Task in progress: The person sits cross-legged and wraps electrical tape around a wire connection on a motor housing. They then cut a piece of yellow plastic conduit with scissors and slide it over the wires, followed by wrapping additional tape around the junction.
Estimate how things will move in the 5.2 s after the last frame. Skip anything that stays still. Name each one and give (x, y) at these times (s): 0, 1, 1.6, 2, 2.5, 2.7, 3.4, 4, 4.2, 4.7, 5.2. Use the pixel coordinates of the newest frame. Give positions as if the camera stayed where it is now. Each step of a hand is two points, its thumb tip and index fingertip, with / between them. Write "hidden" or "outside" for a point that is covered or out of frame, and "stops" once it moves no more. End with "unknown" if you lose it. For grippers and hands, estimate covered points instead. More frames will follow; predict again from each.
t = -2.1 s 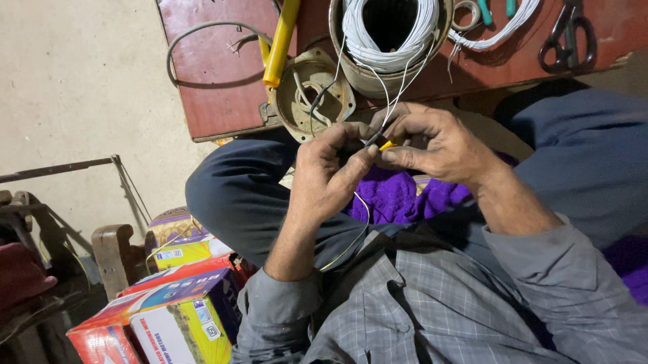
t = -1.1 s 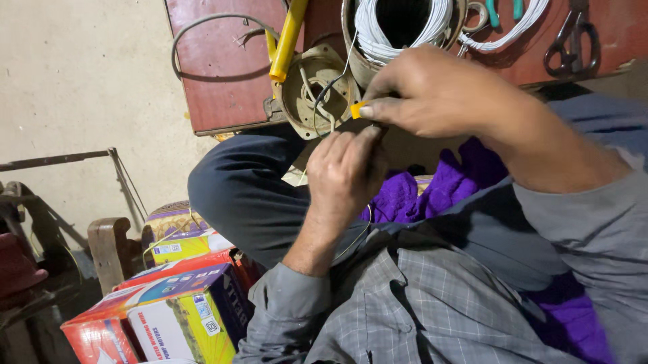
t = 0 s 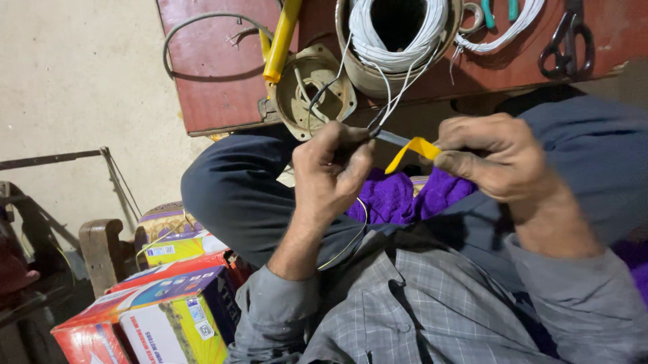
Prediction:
yellow tape backing strip: (417, 147) (389, 134) (414, 114) (359, 105) (384, 130) (386, 131) (394, 133) (426, 120) (392, 100) (388, 118) (398, 131)
black electrical tape strip: (393, 139) (378, 133) (389, 127) (384, 109) (378, 86) (379, 97) (383, 131) (398, 125) (384, 115) (389, 133) (387, 129)
spliced white and black wires: (374, 131) (379, 130) (378, 134) (382, 128) (387, 120) (386, 122) (383, 127) (389, 131) stops
left hand: (368, 145)/(361, 139) (378, 140)/(378, 134) (375, 152)/(368, 141) (380, 150)/(374, 131) (378, 147)/(381, 130) (377, 141)/(377, 128) (380, 143)/(377, 128) (383, 146)/(379, 131) (383, 143)/(378, 133) stops
right hand: (432, 164)/(431, 164) (396, 150)/(379, 113) (419, 130)/(410, 123) (365, 116)/(368, 106) (387, 103)/(385, 104) (371, 112)/(363, 113) (396, 148)/(383, 133) (437, 121)/(421, 121) (400, 97)/(389, 101) (405, 133)/(385, 123) (410, 145)/(386, 113)

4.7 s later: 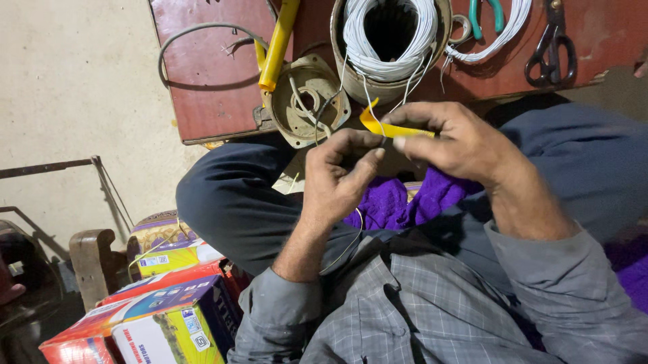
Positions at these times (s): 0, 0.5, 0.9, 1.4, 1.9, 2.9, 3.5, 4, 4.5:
yellow tape backing strip: (383, 126) (392, 138) (398, 141) (391, 139) (395, 162) (381, 159) (387, 147) (403, 140) (399, 138)
black electrical tape strip: (384, 141) (382, 137) (383, 132) (382, 142) (389, 151) (377, 138) (383, 126) (358, 100) (334, 76)
spliced white and black wires: (383, 140) (382, 140) (384, 141) (383, 142) (386, 147) (370, 133) (375, 123) (370, 127) (364, 132)
left hand: (380, 153)/(378, 143) (376, 154)/(375, 145) (376, 154)/(377, 148) (377, 155)/(377, 148) (378, 161)/(376, 145) (365, 161)/(364, 140) (366, 125)/(359, 115) (387, 139)/(391, 131) (352, 98)/(345, 109)
right hand: (399, 141)/(380, 131) (405, 152)/(381, 121) (411, 153)/(399, 110) (391, 146)/(388, 137) (399, 176)/(397, 167) (404, 127)/(385, 120) (397, 128)/(384, 108) (398, 139)/(386, 109) (390, 137)/(372, 115)

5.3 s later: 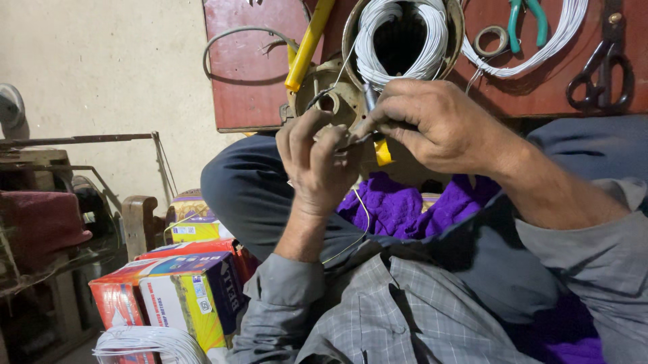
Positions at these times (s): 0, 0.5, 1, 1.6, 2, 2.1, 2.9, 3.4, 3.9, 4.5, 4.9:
yellow tape backing strip: (383, 152) (379, 161) (383, 171) (345, 104) (373, 146) (381, 153) (368, 153) (353, 125) (374, 144) (382, 170) (409, 202)
black electrical tape strip: (370, 99) (367, 118) (364, 136) (335, 108) (352, 109) (362, 125) (358, 111) (355, 103) (370, 98) (376, 144) (385, 158)
spliced white and black wires: (352, 144) (358, 142) (356, 139) (357, 141) (353, 141) (352, 142) (354, 142) (355, 141) (367, 135) (355, 135) (355, 139)
left hand: (358, 131)/(341, 126) (363, 128)/(352, 124) (378, 161)/(390, 162) (351, 113)/(347, 113) (345, 152)/(326, 94) (338, 147)/(325, 97) (353, 137)/(354, 124) (349, 113)/(340, 90) (357, 133)/(354, 121) (379, 176)/(386, 173) (410, 241)/(420, 230)
right hand: (381, 133)/(369, 126) (380, 132)/(372, 122) (376, 131)/(370, 118) (382, 151)/(367, 126) (391, 148)/(370, 127) (386, 145)/(371, 127) (378, 143)/(375, 121) (388, 149)/(372, 124) (380, 132)/(372, 122) stops

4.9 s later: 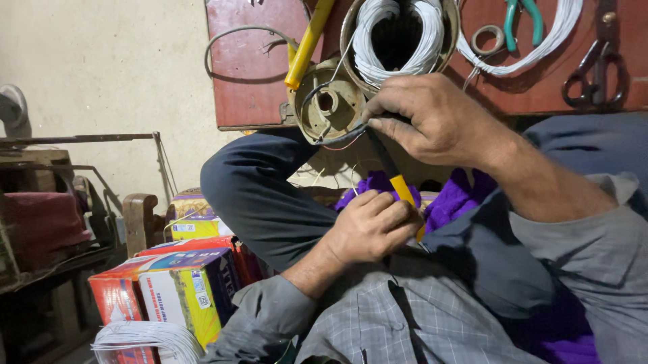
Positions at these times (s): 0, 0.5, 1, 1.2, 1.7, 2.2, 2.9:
black electrical tape strip: (382, 154) (362, 129) (363, 129) (360, 127) (347, 115) (352, 115) (383, 171)
left hand: (406, 236)/(416, 225) (393, 222)/(394, 216) (345, 139)/(346, 131) (361, 138)/(364, 134) (334, 109)/(325, 104) (341, 117)/(333, 97) (370, 155)/(374, 149)
right hand: (374, 127)/(371, 115) (371, 127)/(367, 115) (370, 124)/(367, 113) (371, 124)/(366, 112) (379, 134)/(368, 115) (383, 148)/(365, 124) (374, 129)/(367, 117)

